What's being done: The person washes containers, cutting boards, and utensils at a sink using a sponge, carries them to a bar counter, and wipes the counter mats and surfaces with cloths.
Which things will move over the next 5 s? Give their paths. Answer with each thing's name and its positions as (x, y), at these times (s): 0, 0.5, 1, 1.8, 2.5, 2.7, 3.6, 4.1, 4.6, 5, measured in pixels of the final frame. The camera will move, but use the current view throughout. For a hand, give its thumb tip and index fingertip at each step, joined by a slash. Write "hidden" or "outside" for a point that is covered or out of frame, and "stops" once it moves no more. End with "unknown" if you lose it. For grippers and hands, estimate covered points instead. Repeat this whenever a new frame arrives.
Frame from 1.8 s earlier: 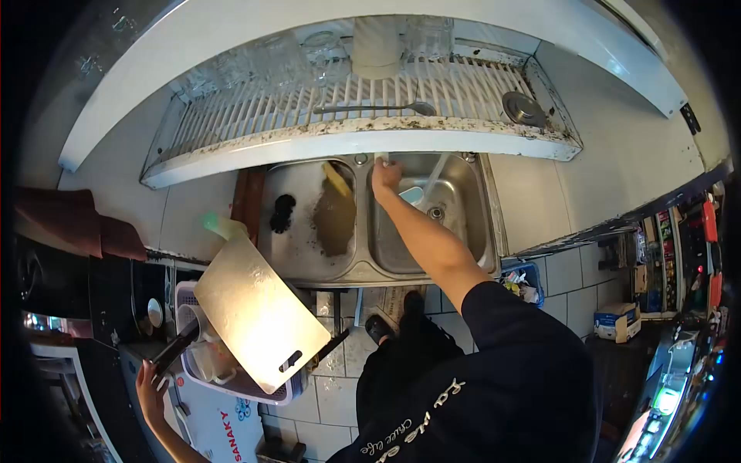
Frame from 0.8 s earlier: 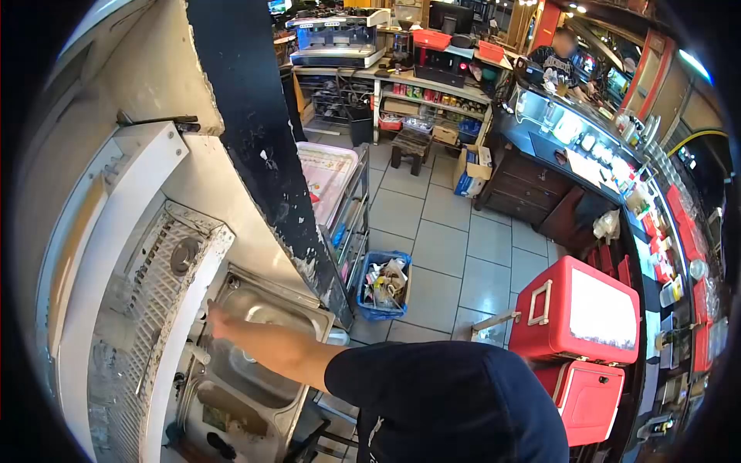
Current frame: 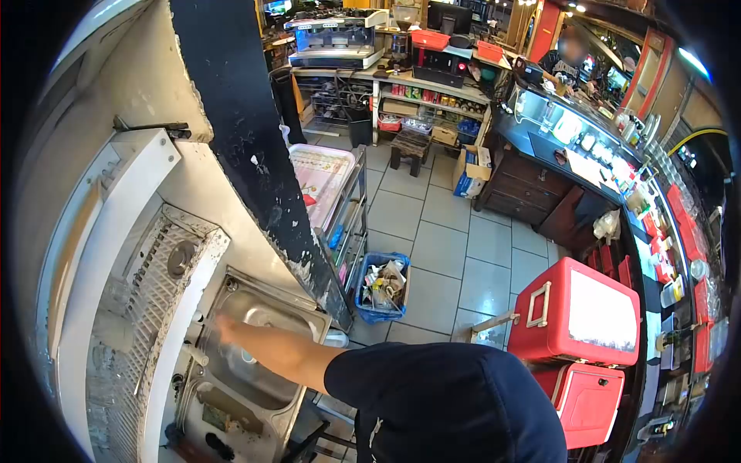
metal citrus squeezer: hidden hidden hidden hidden (279, 358) (270, 356) (231, 360) (230, 353) (240, 349) (239, 342)
left hand: (230, 440)/(229, 434) (236, 436)/(234, 431) (239, 434)/(236, 429) (223, 348)/(216, 345) (271, 349)/(262, 357) (273, 347)/(267, 354) (233, 359)/(241, 364) (219, 363)/(227, 369) (226, 360)/(233, 367) (224, 357)/(230, 364)
right hand: (216, 336)/(218, 331) (219, 338)/(220, 333) (222, 338)/(223, 333) (220, 341)/(219, 336) (228, 339)/(225, 335) (228, 341)/(226, 337) (230, 352)/(236, 349) (241, 340)/(245, 339) (238, 339)/(241, 337) (233, 345)/(234, 341)

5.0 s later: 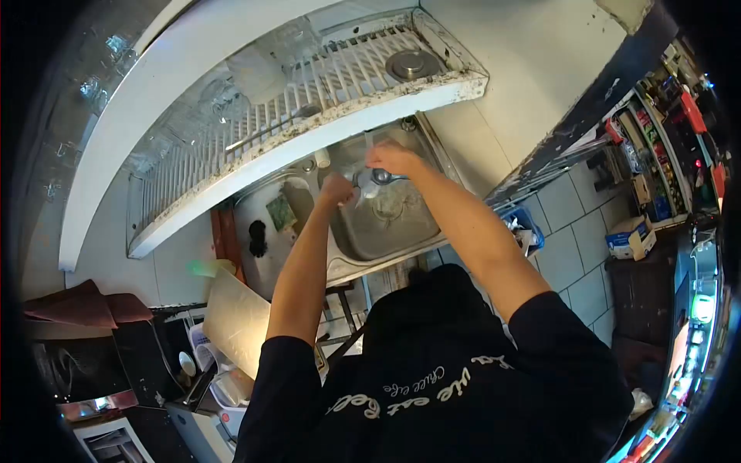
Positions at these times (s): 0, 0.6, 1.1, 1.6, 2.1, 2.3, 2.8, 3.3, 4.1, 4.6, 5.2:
metal citrus squeezer: (377, 177) (346, 170) (310, 207) (249, 296) (264, 401) hidden hidden hidden hidden hidden hidden
bunch of metal spoons: hidden hidden hidden hidden hidden hidden hidden (379, 208) (371, 187) (361, 163) (258, 224)
left hand: (349, 177)/(347, 188) (310, 190)/(311, 191) (342, 219)/(347, 222) (262, 317)/(266, 314) (264, 407)/(271, 408) (267, 405)/(272, 403) (266, 416)/(266, 414) (217, 381)/(214, 371) (367, 174)/(367, 173) (358, 162)/(359, 161) (259, 223)/(260, 218)
right hand: (371, 176)/(375, 173) (372, 180)/(374, 182) (344, 215)/(338, 215) (372, 211)/(365, 208) (395, 218)/(394, 204) (376, 209)/(373, 191) (384, 224)/(382, 210) (384, 211)/(382, 205) (377, 162)/(375, 160) (376, 163)/(381, 167) (317, 165)/(323, 159)

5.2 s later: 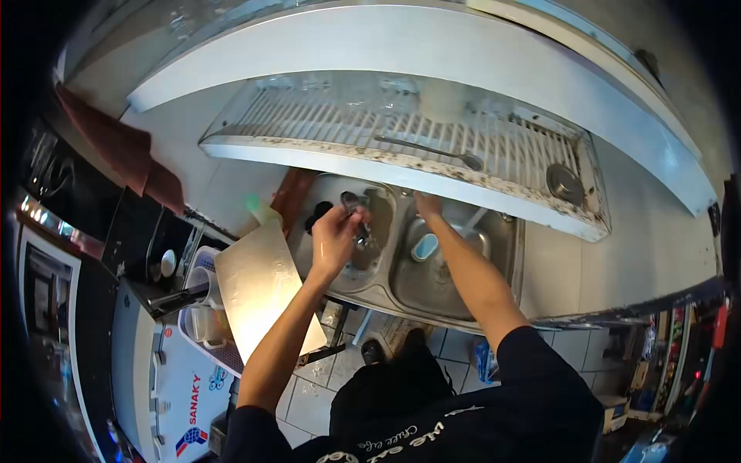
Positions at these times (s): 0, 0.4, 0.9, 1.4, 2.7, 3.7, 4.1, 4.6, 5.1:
bunch of metal spoons: (355, 218) (263, 269) (366, 273) (363, 270) (457, 284) (468, 275) (446, 284) (351, 318) (364, 323)
long bar spoon: (431, 150) (431, 150) (431, 150) (431, 150) (431, 150) (431, 150) (439, 143) (450, 133) (476, 146)
left hand: (358, 218)/(361, 214) (264, 265)/(267, 262) (361, 266)/(362, 261) (361, 267)/(361, 265) (459, 290)/(453, 298) (468, 305)/(465, 310) (461, 305)/(453, 308) (350, 311)/(368, 316) (364, 344)/(370, 336)
right hand: (415, 196)/(422, 194) (430, 190)/(424, 188) (415, 191)/(427, 184) (410, 213)/(404, 222) (473, 271)/(471, 283) (462, 282)/(451, 289) (457, 296)/(456, 308) (463, 153)/(465, 147) (477, 171)/(470, 164)

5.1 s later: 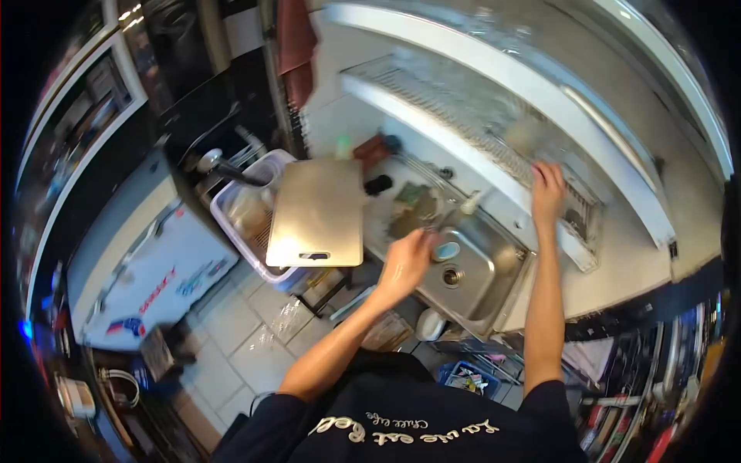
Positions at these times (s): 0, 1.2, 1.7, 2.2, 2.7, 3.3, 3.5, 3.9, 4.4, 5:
cream plastic cutting board: (608, 133) (608, 133) (608, 133) (608, 133) (608, 133) (608, 133) (608, 133) (608, 133) (608, 133) (528, 135)
bunch of metal spoons: (433, 231) (236, 221) (240, 207) hidden hidden (220, 196) (222, 193) (225, 193) (225, 193) hidden
left hand: (430, 243)/(433, 242) (228, 235)/(231, 237) (224, 207)/(223, 212) (236, 201)/(232, 206) (235, 201)/(231, 207) (238, 203)/(234, 205) (249, 200)/(247, 199) (233, 193)/(220, 190) (205, 219)/(200, 223) (256, 249)/(251, 249)
right hand: (531, 178)/(529, 173) (377, 224)/(376, 221) (371, 234)/(371, 229) (360, 225)/(362, 227) (345, 218)/(344, 224) (348, 221)/(346, 223) (351, 223)/(350, 228) (338, 231)/(344, 237) (532, 137)/(556, 112) (565, 226)/(561, 201)

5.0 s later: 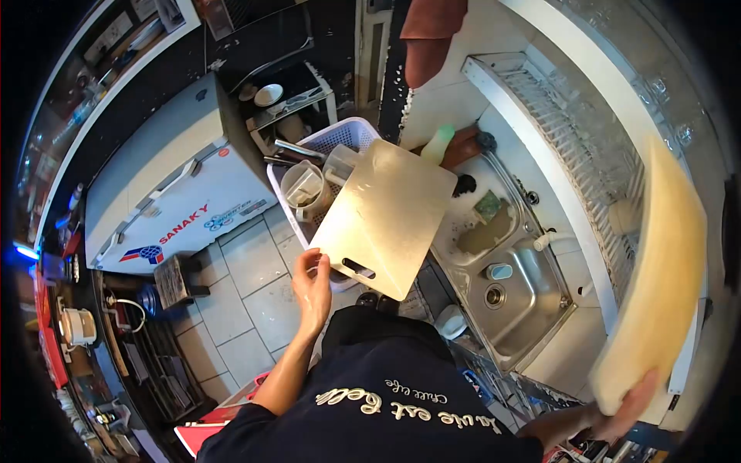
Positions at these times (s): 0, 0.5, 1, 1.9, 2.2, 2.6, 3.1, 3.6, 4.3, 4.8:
steel cutting board: (384, 218) (384, 218) (384, 218) (398, 97) (353, 141) (146, 246) (133, 369) (124, 429) (135, 462) outside
cream plastic cutting board: (654, 284) (390, 236) (397, 222) (420, 175) (351, 191) (131, 272) (117, 382) (115, 437) outside outside
left hand: (324, 259)/(314, 251) (368, 243)/(369, 226) (355, 213)/(346, 187) (385, 196)/(363, 147) (348, 200)/(316, 160) (122, 300)/(112, 271) (128, 393)/(128, 389) (133, 437)/(139, 443) outside outside
right hand: (630, 389)/(641, 379) (409, 316)/(410, 305) (426, 236)/(427, 236) (446, 231)/(467, 230) (416, 244)/(443, 245) (172, 245)/(184, 227) (117, 337)/(120, 334) (102, 389)/(117, 402) (127, 446)/(127, 444) (129, 453)/(130, 452)

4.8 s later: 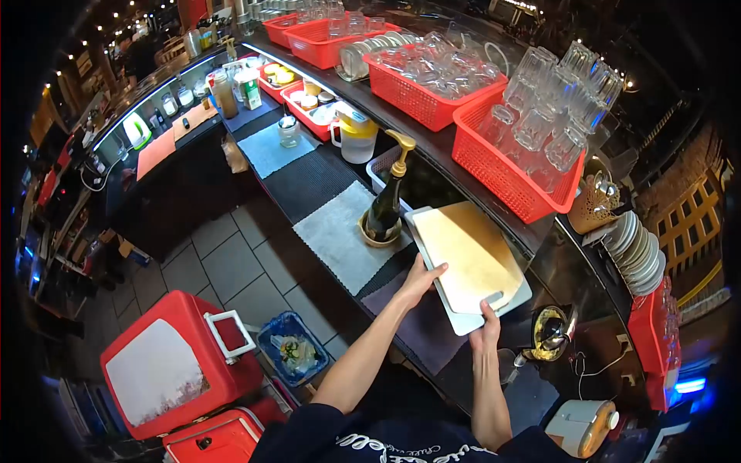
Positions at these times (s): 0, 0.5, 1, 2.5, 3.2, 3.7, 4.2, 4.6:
steel cutting board: (468, 267) (437, 215) (407, 201) (423, 258) hidden hidden hidden hidden
cream plastic cutting board: (468, 257) (441, 198) (414, 188) (417, 244) hidden hidden hidden hidden
left hand: (445, 268)/(437, 256) (422, 278)/(415, 274) (338, 355)/(333, 344) outside outside unknown
right hand: (481, 307)/(484, 294) (465, 232)/(460, 228) (444, 205)/(440, 208) (349, 326)/(354, 311) outside unknown

